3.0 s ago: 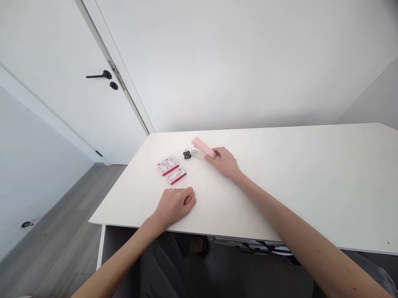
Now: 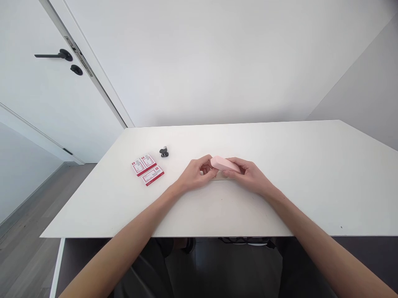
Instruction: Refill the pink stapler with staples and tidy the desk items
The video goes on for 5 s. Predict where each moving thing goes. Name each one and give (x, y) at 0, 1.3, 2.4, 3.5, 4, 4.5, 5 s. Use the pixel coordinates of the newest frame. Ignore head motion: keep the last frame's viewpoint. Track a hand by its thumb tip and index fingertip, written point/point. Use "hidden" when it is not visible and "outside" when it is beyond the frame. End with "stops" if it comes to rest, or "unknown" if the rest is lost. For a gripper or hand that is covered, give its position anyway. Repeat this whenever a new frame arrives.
pink stapler: (225, 167) (227, 165) (237, 167) (245, 170) (245, 165) (247, 167) (246, 164)
red and white staple box: (152, 175) (152, 175) (152, 175) (152, 175) (152, 175) (152, 174) (193, 180)
left hand: (217, 171)/(214, 173) (221, 171)/(218, 171) (224, 174)/(226, 171) (214, 167)/(214, 167) (203, 170)/(204, 167) (156, 184)/(150, 172) (192, 189)/(188, 174)
right hand: (224, 172)/(219, 165) (228, 167)/(221, 161) (236, 169)/(237, 167) (258, 175)/(260, 167) (260, 172)/(262, 164) (266, 178)/(275, 163) (256, 193)/(251, 187)

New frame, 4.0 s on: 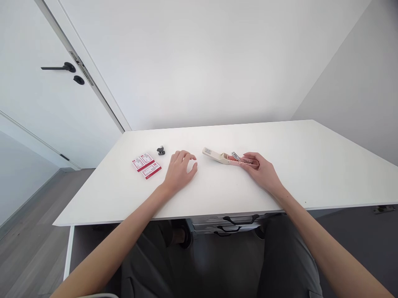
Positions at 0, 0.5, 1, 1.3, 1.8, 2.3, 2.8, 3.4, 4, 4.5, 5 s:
red and white staple box: (150, 170) (151, 170) (187, 172) (214, 173) (219, 172) (222, 174) (225, 170) (228, 169) (230, 169) (229, 170) (227, 178)
left hand: (194, 163)/(195, 161) (155, 177)/(149, 167) (185, 178)/(181, 167) (213, 179)/(210, 166) (218, 178)/(217, 165) (220, 181)/(221, 168) (213, 173)/(216, 164) (215, 175)/(219, 168) (217, 175)/(218, 168) (218, 177)/(217, 172) (223, 188)/(219, 178)
right hand: (241, 163)/(244, 157) (245, 167)/(252, 154) (235, 177)/(233, 174) (238, 175)/(235, 171) (236, 175)/(234, 170) (233, 177)/(233, 171) (237, 172)/(238, 168) (240, 170)/(241, 172) (240, 170)/(241, 169) (239, 171)/(238, 167) (236, 176)/(234, 173)

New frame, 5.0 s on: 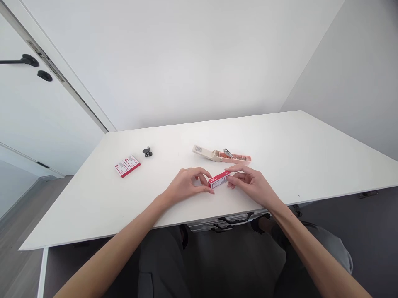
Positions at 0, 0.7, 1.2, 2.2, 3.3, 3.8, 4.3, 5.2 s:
red and white staple box: (219, 180) (188, 170) (136, 180) (132, 176) stops
small strip of staples: (214, 182) (214, 182) (214, 182) (214, 182) (224, 173) (223, 175) (227, 172) (230, 169)
left hand: (215, 192)/(211, 181) (182, 169)/(182, 171) (131, 181)/(125, 175) (187, 167)/(190, 159) (198, 162)/(202, 154) (207, 173)/(206, 161) (215, 178)/(215, 168) (203, 164)/(205, 162)
right hand: (229, 177)/(226, 173) (226, 181)/(225, 177) (226, 181)/(225, 180) (217, 184)/(214, 178) (223, 174)/(225, 172) (222, 175)/(224, 176) (227, 169)/(228, 171) (229, 169)/(229, 167)

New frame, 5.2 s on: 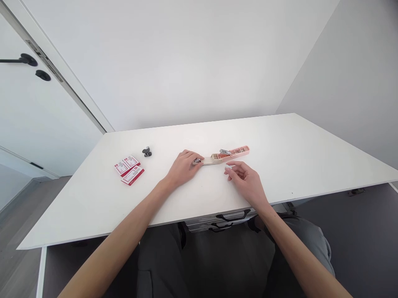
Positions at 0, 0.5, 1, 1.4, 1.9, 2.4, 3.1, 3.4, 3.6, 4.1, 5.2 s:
pink stapler: (221, 156) (220, 162) (219, 164) (220, 164) (221, 164) (224, 163) (218, 161) (212, 160) (210, 160) (208, 161) (205, 169)
small strip of staples: (228, 168) (234, 156) (228, 157) (228, 158) hidden hidden hidden hidden hidden hidden hidden
left hand: (201, 163)/(204, 161) (201, 165)/(204, 163) (201, 166)/(205, 164) (201, 166)/(205, 164) (201, 166)/(205, 164) (202, 167)/(205, 163) (202, 167)/(205, 158) (203, 168)/(206, 159) (204, 169)/(204, 158) (206, 169)/(205, 148) (144, 192)/(136, 174)
right hand: (226, 168)/(227, 166) (235, 158)/(234, 157) (229, 157)/(227, 159) (229, 158)/(228, 160) (227, 160)/(226, 161) (241, 166)/(247, 158) (222, 154)/(224, 149) (211, 156)/(213, 151) (206, 159)/(208, 154) (207, 165)/(205, 155) (212, 176)/(211, 158)

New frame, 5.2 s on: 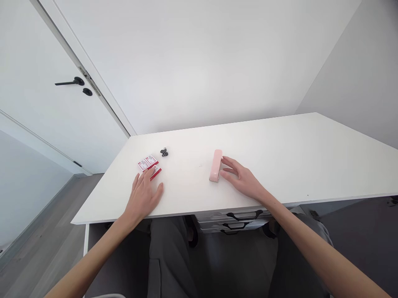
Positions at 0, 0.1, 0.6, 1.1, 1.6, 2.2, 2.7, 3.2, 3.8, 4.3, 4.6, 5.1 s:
red and white staple box: (154, 173) (157, 176) (209, 172) (208, 177) stops
pair of red and white staple boxes: (147, 163) (147, 163) (147, 163) (147, 163) (154, 163) (199, 168) (204, 166) (208, 167) stops
black binder clips: (164, 152) (164, 152) (164, 152) (164, 152) (164, 152) (164, 152) (164, 152) (164, 152) (165, 150) (182, 154) (198, 157) (208, 156)
left hand: (162, 184)/(155, 168) (165, 187)/(160, 170) (201, 186)/(211, 168) (164, 167)/(159, 154) (161, 166)/(153, 155) (205, 176)/(204, 155) (214, 176)/(210, 150) (193, 158)/(189, 151) (168, 159)/(163, 147) (174, 164)/(180, 147) (188, 167)/(195, 147) (195, 167)/(203, 148)
right hand: (221, 172)/(221, 156) (220, 174)/(219, 157) (222, 171)/(221, 158) (225, 169)/(222, 161) (226, 167)/(223, 161) (225, 168)/(221, 164) stops

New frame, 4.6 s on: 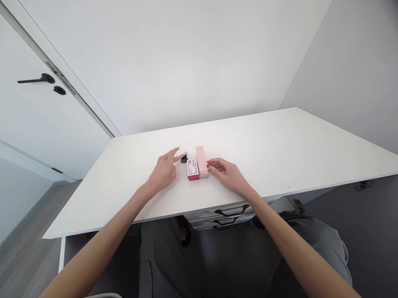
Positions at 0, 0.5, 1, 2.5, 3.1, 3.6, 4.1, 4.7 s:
pink stapler: (201, 161) (201, 161) (201, 161) (201, 161) (210, 161) (229, 156) (248, 150) (277, 145)
red and white staple box: (193, 178) (193, 178) (193, 178) (193, 178) (203, 178) (223, 172) (242, 166) (270, 159)
pair of red and white staple boxes: (193, 168) (193, 168) (193, 168) (193, 168) (202, 168) (222, 162) (240, 157) (268, 151)
black binder clips: (183, 158) (194, 156) (193, 158) (193, 158) (199, 157) (216, 153) (233, 148) (258, 143)
left hand: (172, 169)/(180, 148) (180, 169)/(188, 149) (177, 174)/(181, 156) (149, 162)/(153, 153) stops
right hand: (211, 168)/(207, 164) (210, 167)/(206, 164) (211, 167)/(207, 165) (158, 171)/(169, 158) (171, 165)/(184, 154) (189, 160)/(200, 149) (206, 153)/(215, 145) (232, 146)/(238, 139)

